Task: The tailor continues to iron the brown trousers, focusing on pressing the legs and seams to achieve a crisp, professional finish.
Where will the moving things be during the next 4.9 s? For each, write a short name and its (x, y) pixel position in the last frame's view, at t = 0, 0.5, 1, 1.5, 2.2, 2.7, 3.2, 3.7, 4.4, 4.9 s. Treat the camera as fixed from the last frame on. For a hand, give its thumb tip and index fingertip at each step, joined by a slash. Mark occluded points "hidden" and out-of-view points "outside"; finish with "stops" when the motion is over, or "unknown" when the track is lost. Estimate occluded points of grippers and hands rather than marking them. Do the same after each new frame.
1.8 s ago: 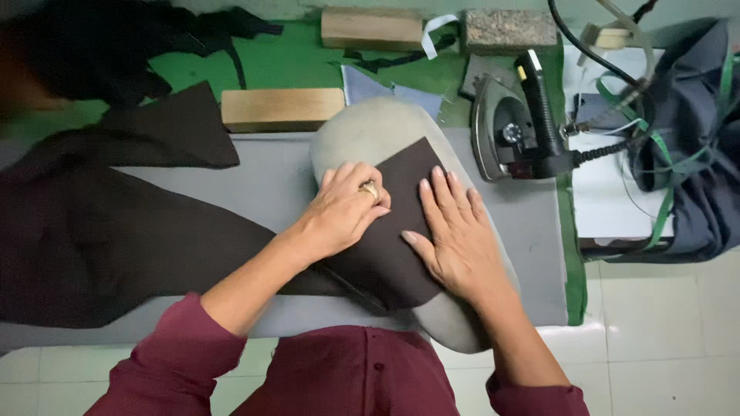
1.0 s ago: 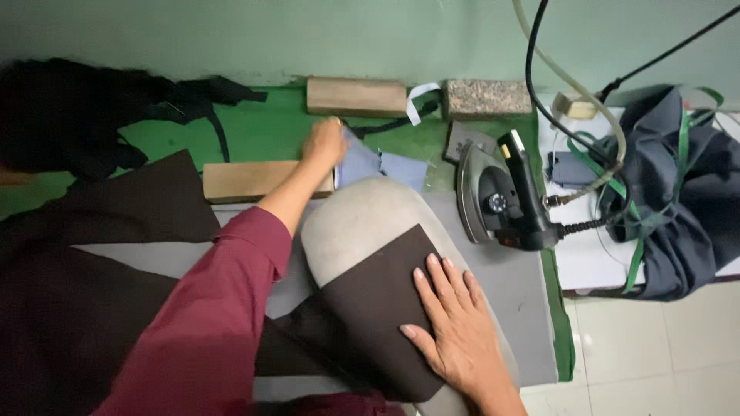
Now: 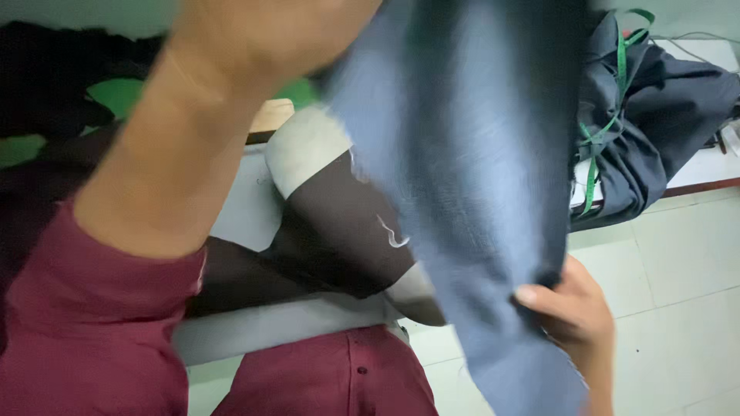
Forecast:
blue press cloth: (480, 185) (414, 191) (408, 181) (391, 189) stops
steam iron: (459, 116) (459, 116) (457, 116) (423, 190) (389, 145) (462, 223) (443, 186) (384, 137) (441, 188) (529, 279)
light wooden clapper block: (268, 116) (268, 116) (268, 116) (268, 116) (268, 116) (268, 116) (268, 116) (268, 116) (270, 88) (403, 149)
left hand: (423, 31)/(417, 40) (378, 136)/(370, 91) (393, 187)/(378, 141) (394, 231)/(374, 248) (464, 310)/(459, 269) (397, 175)/(405, 131) (367, 157)/(349, 127) (300, 170)/(288, 131) (274, 74)/(277, 52) (418, 209)/(465, 164)
right hand: (513, 306)/(509, 266) (496, 187)/(511, 192) (445, 88)/(461, 96) (393, 151)/(428, 163) (347, 104)/(385, 96) (435, 184)/(466, 183) (416, 139)/(450, 156) (344, 87)/(387, 96) (412, 155)/(445, 160) (515, 245)/(540, 264)

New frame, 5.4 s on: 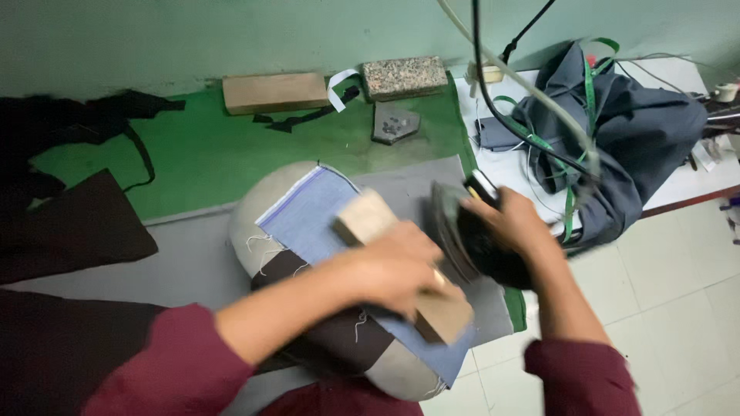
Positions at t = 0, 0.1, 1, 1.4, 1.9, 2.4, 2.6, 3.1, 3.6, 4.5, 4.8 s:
brown trousers: (69, 341) (69, 341) (69, 341) (69, 341) outside outside outside outside outside outside (11, 391)
blue press cloth: (335, 243) (335, 243) (366, 271) (363, 218) (208, 124) (208, 124) (208, 124) hidden hidden hidden hidden
steam iron: (480, 237) (456, 213) (437, 174) stops
light wooden clapper block: (405, 268) (355, 222) (225, 178) (219, 197) stops
grey padded pressing stand: (345, 281) (345, 281) (345, 281) (345, 281) (345, 281) (349, 293) (324, 303) (62, 141) (140, 118) (218, 160) (218, 160)
left hand: (412, 328)/(451, 302) (380, 281)/(407, 248) (261, 193)/(257, 156) (334, 392)/(313, 386) (401, 360)/(393, 367) outside outside outside outside (189, 400)/(205, 388) (241, 335)/(224, 319)
right hand: (464, 208)/(491, 212) (443, 184)/(468, 186) (434, 344)/(430, 299) (394, 167)/(420, 182) (390, 235)/(388, 229) (371, 268)/(370, 266) (328, 299)/(352, 268) (27, 125)/(65, 86) (122, 75)/(168, 63) (255, 393)/(229, 358) (408, 262)/(423, 266)

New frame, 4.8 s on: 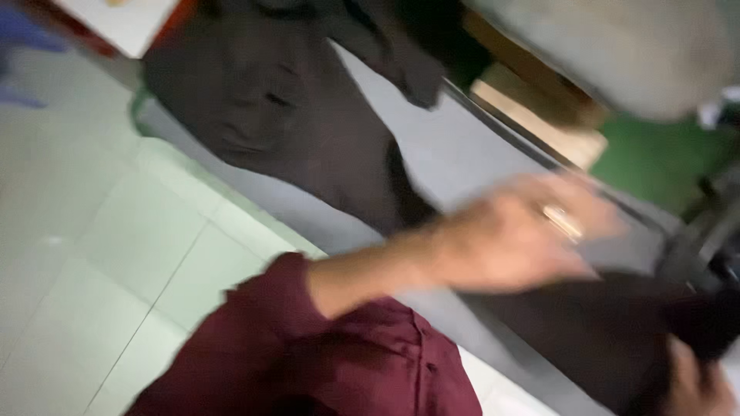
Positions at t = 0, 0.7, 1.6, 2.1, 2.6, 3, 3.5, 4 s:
brown trousers: (318, 133) (337, 169) (346, 117) (317, 149) (327, 169) (341, 158) (349, 157) (351, 166)
left hand: (596, 281)/(604, 256) (290, 191)/(287, 211) unknown
right hand: (675, 332)/(672, 344) (617, 355)/(603, 366) (695, 331)/(674, 339) (608, 339)/(604, 348) (610, 339)/(606, 351) (611, 347)/(603, 358) (601, 347)/(606, 363) (490, 294)/(509, 284)

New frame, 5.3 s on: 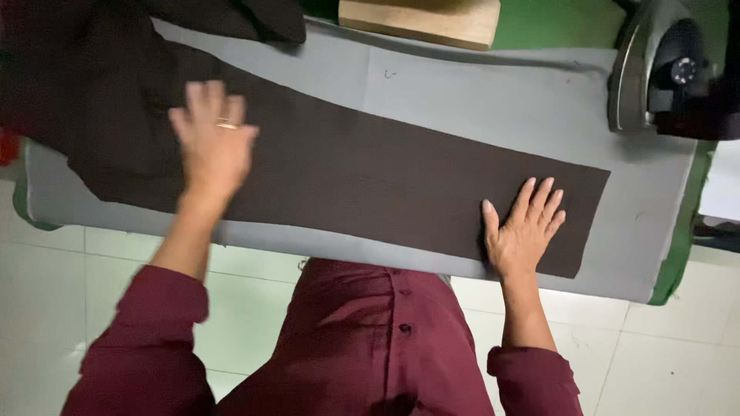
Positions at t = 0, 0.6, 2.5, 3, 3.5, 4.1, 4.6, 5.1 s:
brown trousers: (249, 156) (249, 156) (229, 142) (189, 87) (215, 131) (228, 140) (184, 105) (184, 105)
left hand: (261, 144)/(251, 115) (399, 212)/(401, 189) (336, 249)/(309, 172) (298, 154)/(286, 138) (304, 197)/(309, 163) (387, 225)/(399, 186) (301, 125)/(287, 84) outside/(244, 3)
right hand: (484, 211)/(529, 187) (548, 224)/(582, 217) (663, 277)/(649, 297) unknown

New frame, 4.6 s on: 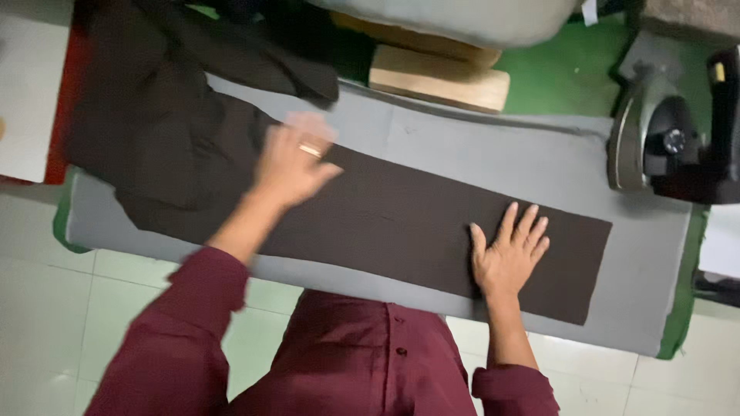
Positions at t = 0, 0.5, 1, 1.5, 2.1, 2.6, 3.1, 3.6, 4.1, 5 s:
blue press cloth: hidden hidden hidden outside outside outside (475, 216) (415, 233) (397, 230) (428, 193)
grey padded pressing stand: (451, 17) (451, 17) outside outside outside outside outside outside outside hidden
left hand: (340, 176)/(331, 140) (307, 71)/(303, 74) outside outside outside/(330, 9) outside (538, 89)/(549, 82) (466, 207)/(483, 194) (331, 225)/(329, 210) (300, 199)/(320, 191)
right hand: (475, 232)/(515, 213) (477, 236)/(518, 212) (478, 239)/(520, 217) (475, 235)/(516, 213) (478, 235)/(519, 214) (478, 234)/(520, 213) (488, 238)/(518, 217) (409, 283)/(422, 265) (488, 255)/(484, 255) (610, 287)/(604, 291)

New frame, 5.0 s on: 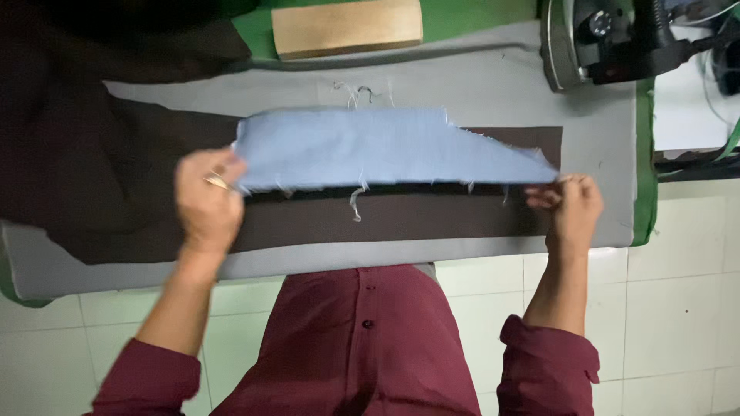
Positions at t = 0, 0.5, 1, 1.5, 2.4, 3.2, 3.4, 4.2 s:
blue press cloth: (376, 148) (401, 177) (434, 173) stops
steam iron: (604, 32) (604, 32) (604, 32) (603, 21) (443, 182) (341, 185) (374, 179) (342, 175)
left hand: (229, 188)/(246, 172) (304, 193)/(295, 166) (405, 221)/(406, 189) (415, 219)/(415, 182) (328, 228)/(312, 188) (257, 198)/(267, 180) (258, 209)/(268, 190) (236, 162)/(234, 125)
right hand: (562, 186)/(558, 191) (535, 186)/(545, 191) (472, 196)/(485, 166) outside (408, 214)/(434, 192) (300, 212)/(309, 186) (333, 211)/(346, 187) (305, 201)/(313, 181)

